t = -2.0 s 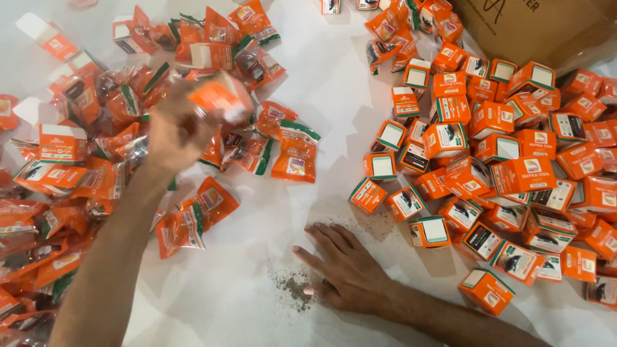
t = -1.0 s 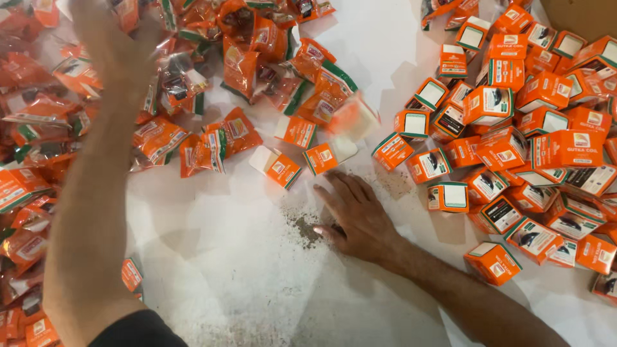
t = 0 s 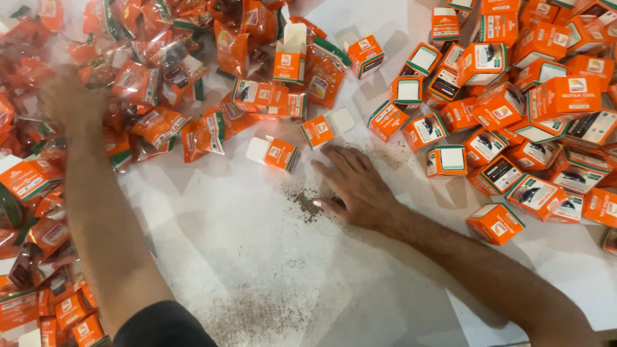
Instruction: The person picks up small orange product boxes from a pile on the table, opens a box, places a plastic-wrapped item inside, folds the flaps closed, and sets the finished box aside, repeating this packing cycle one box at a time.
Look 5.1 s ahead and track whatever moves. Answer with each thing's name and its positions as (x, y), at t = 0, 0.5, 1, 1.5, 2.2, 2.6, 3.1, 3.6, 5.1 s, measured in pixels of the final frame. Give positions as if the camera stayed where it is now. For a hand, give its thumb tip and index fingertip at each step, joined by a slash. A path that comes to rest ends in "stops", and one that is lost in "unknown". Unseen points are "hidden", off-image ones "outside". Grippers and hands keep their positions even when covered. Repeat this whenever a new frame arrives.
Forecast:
orange product box: (29, 179) (29, 179) (73, 150) (323, 212) (353, 248) (360, 247) (385, 245) (352, 237) (365, 245)
orange plastic-wrapped packet: hidden hidden hidden hidden (231, 141) (222, 172) (364, 248) (355, 236) hidden
left hand: (96, 61)/(62, 46) (171, 109)/(115, 56) (116, 122)/(35, 120) (286, 241)/(236, 207) (235, 118)/(226, 93) (238, 184)/(220, 163) (366, 264)/(356, 250) (348, 232)/(338, 210) (350, 260)/(358, 250)
right hand: (316, 204)/(316, 162) (320, 199)/(322, 163) (316, 190)/(318, 153) (317, 230)/(314, 194) (344, 260)/(340, 220) (361, 255)/(359, 216) (366, 256)/(364, 222) (363, 253)/(366, 212) (366, 255)/(368, 253)

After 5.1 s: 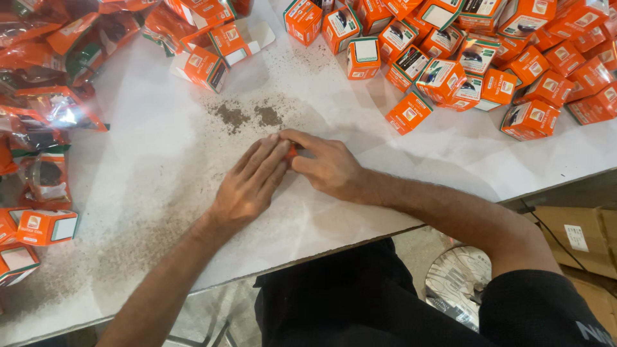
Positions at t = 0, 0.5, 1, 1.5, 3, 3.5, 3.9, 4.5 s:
orange product box: (290, 152) (377, 9) (377, 9) (377, 9) (377, 9) (377, 9) (377, 9) hidden
orange product box: (204, 68) (208, 63) (281, 117) (274, 131) (272, 136) (269, 131) (377, 10) (377, 10)
orange product box: (229, 43) (229, 43) (229, 43) (229, 43) (229, 43) (229, 43) (241, 33) (290, 97)
orange plastic-wrapped packet: (169, 29) (169, 29) (173, 14) (234, 150) hidden hidden hidden hidden
left hand: (279, 172)/(284, 158) (228, 86)/(200, 56) (183, 32)/outside (253, 150)/(226, 144) (268, 151)/(269, 132) (267, 159)/(267, 140) (258, 60)/(244, 21) outside
right hand: (297, 169)/(297, 164) (305, 118)/(321, 64) (284, 142)/(287, 100) (285, 152)/(278, 118) (288, 149)/(284, 118) (290, 148)/(274, 138) (299, 115)/(308, 72) (296, 124)/(301, 83)

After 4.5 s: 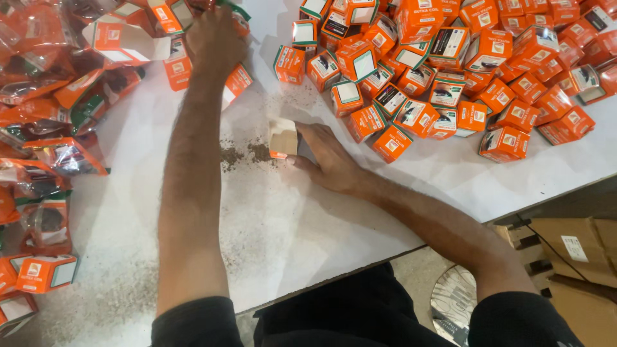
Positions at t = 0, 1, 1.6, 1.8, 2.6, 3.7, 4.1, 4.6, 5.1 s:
orange product box: (283, 139) (278, 158) (268, 160) (270, 161) (272, 166) (360, 4) (360, 4) (360, 4) hidden
orange product box: (235, 85) (235, 85) (235, 85) (235, 85) (235, 85) (279, 144) (276, 156) (278, 153) (272, 152)
orange plastic-wrapped packet: (234, 21) (271, 159) (268, 163) hidden hidden hidden hidden hidden hidden
orange plastic-wrapped packet: hidden hidden hidden hidden hidden (192, 14) (234, 139) (279, 156) (271, 152)
left hand: (245, 29)/(228, 6) (269, 165)/(268, 154) (255, 166)/(269, 149) (267, 160)/(270, 153) (274, 190)/(272, 176) (202, 23)/(195, 18) (236, 140)/(224, 127) (271, 168)/(269, 150) (266, 150)/(269, 137)
right hand: (290, 161)/(293, 123) (286, 178)/(279, 144) (288, 179)/(274, 154) (287, 181)/(275, 159) (287, 179)/(277, 171) (286, 165)/(286, 117) (282, 177)/(276, 143) (288, 176)/(275, 140) (287, 175)/(284, 133)

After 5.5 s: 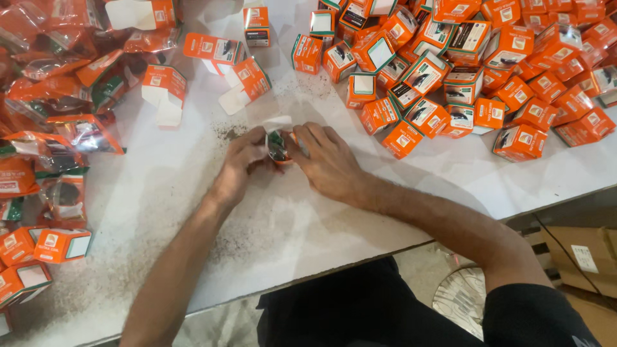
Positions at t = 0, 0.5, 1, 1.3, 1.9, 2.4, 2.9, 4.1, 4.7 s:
orange product box: (280, 145) (286, 149) (290, 150) (288, 151) (326, 73) stops
orange product box: (251, 79) (251, 79) (251, 79) (251, 79) (306, 105) (287, 131) (298, 138) (282, 138) (288, 139)
orange plastic-wrapped packet: hidden hidden hidden hidden hidden outside (271, 143) (282, 143) hidden
left hand: (272, 150)/(280, 144) (280, 146)/(282, 131) (285, 161)/(285, 152) (287, 171)/(284, 162) (273, 108)/(283, 101) outside (268, 137)/(261, 116) (273, 134)/(275, 132) (289, 156)/(284, 139)
right hand: (307, 166)/(287, 140) (298, 165)/(293, 149) (297, 164)/(304, 138) (296, 167)/(292, 141) (298, 135)/(317, 78) (294, 159)/(285, 118) (289, 165)/(290, 127) (298, 157)/(285, 130) (293, 154)/(297, 126)

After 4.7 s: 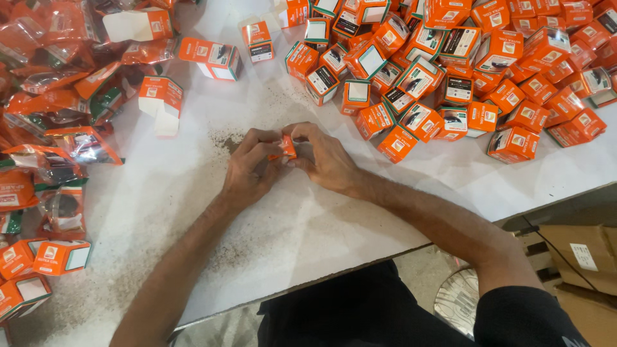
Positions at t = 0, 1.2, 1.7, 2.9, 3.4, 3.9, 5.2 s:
orange product box: (285, 147) (283, 151) (386, 31) stops
orange product box: (257, 40) (257, 40) (257, 40) (285, 149) (283, 142) (276, 148) (282, 154)
orange plastic-wrapped packet: hidden hidden hidden (250, 156) (286, 146) (280, 148) hidden
left hand: (287, 163)/(282, 147) (280, 173)/(275, 161) (267, 77)/(258, 45) (243, 169)/(239, 160) (289, 155)/(275, 140) (281, 150)/(254, 123) (280, 165)/(276, 154)
right hand: (291, 161)/(294, 134) (291, 165)/(284, 152) (318, 116)/(327, 79) (294, 163)/(282, 135) (304, 161)/(284, 130) (294, 166)/(282, 130) (294, 164)/(286, 140)

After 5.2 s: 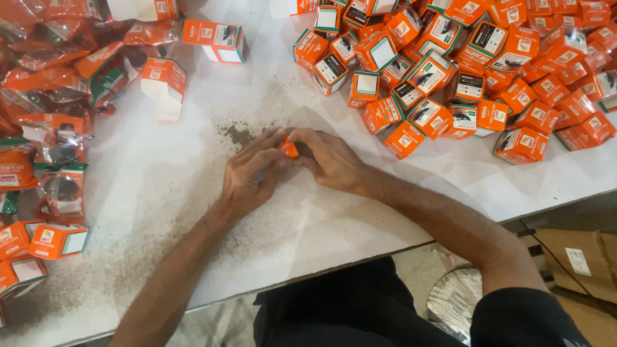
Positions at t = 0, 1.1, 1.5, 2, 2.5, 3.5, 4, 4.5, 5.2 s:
orange product box: (289, 149) (293, 156) (400, 12) hidden hidden hidden hidden hidden hidden
orange product box: (164, 78) (164, 78) (164, 78) (279, 133) (289, 143) (278, 144) (283, 147) (285, 145) hidden
orange product box: (212, 37) (212, 37) (212, 37) (212, 37) (212, 37) (212, 37) (212, 37) (212, 37) (296, 113)
orange plastic-wrapped packet: hidden hidden hidden (137, 45) (245, 139) (276, 146) hidden hidden hidden
left hand: (285, 160)/(282, 149) (283, 169)/(289, 159) (191, 93)/(148, 64) (163, 63)/(144, 33) (257, 149)/(243, 141) (260, 146)/(272, 137) (284, 166)/(281, 145) (282, 164)/(277, 157) (267, 97)/(265, 81)
right hand: (300, 159)/(293, 135) (296, 165)/(278, 135) (303, 122)/(330, 75) (284, 156)/(289, 108) (292, 166)/(292, 130) (297, 164)/(284, 139) (294, 159)/(294, 129) (296, 159)/(287, 152) (300, 136)/(296, 95)

